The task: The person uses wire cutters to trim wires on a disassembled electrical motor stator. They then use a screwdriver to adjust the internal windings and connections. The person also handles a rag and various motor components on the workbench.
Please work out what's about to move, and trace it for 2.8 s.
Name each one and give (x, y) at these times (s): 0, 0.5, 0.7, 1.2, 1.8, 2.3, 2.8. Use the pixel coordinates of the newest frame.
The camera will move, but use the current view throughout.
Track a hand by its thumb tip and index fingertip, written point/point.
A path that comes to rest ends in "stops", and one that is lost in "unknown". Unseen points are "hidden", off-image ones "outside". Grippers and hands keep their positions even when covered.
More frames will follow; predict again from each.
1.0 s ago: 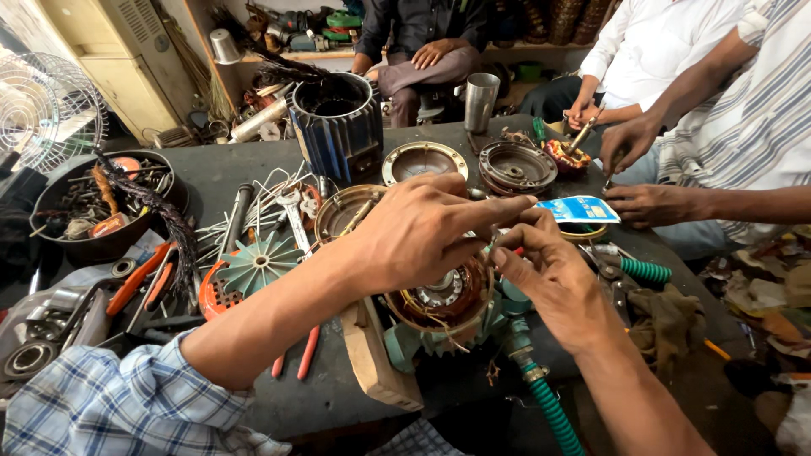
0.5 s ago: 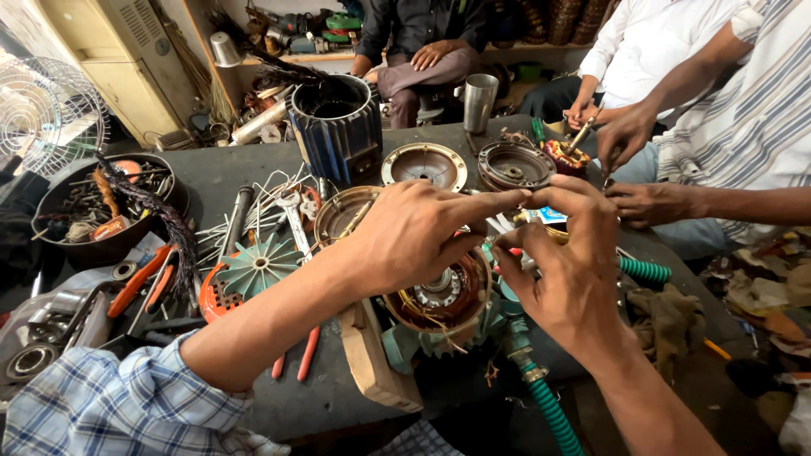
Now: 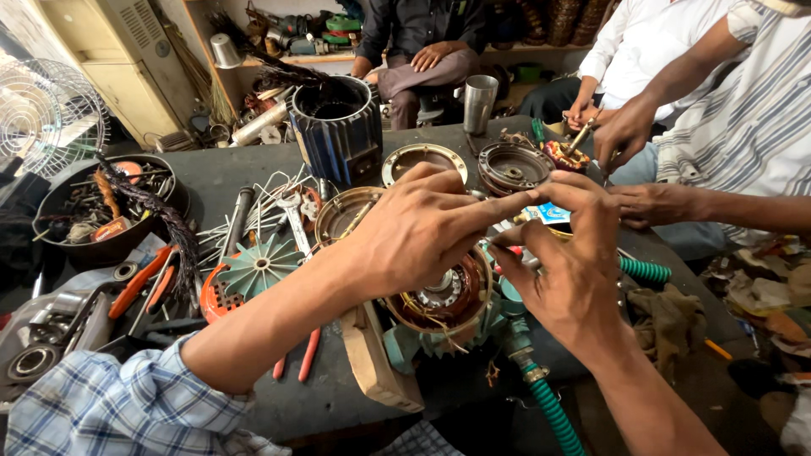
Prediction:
red stator lead wire: (513, 253) (513, 252) (511, 262) (516, 259) (510, 262) (511, 260) (499, 269)
left hand: (485, 241)/(537, 178) (477, 241)/(524, 164) (471, 241)/(524, 163) (459, 229)/(535, 184) (464, 227)/(514, 156) (444, 196)/(473, 130) (378, 186)/(385, 128)
right hand: (491, 246)/(513, 235) (488, 252)/(486, 236) (479, 269)/(473, 259) (486, 253)/(491, 245) (491, 263)/(489, 254) (487, 262)/(494, 252) (515, 271)/(519, 257)

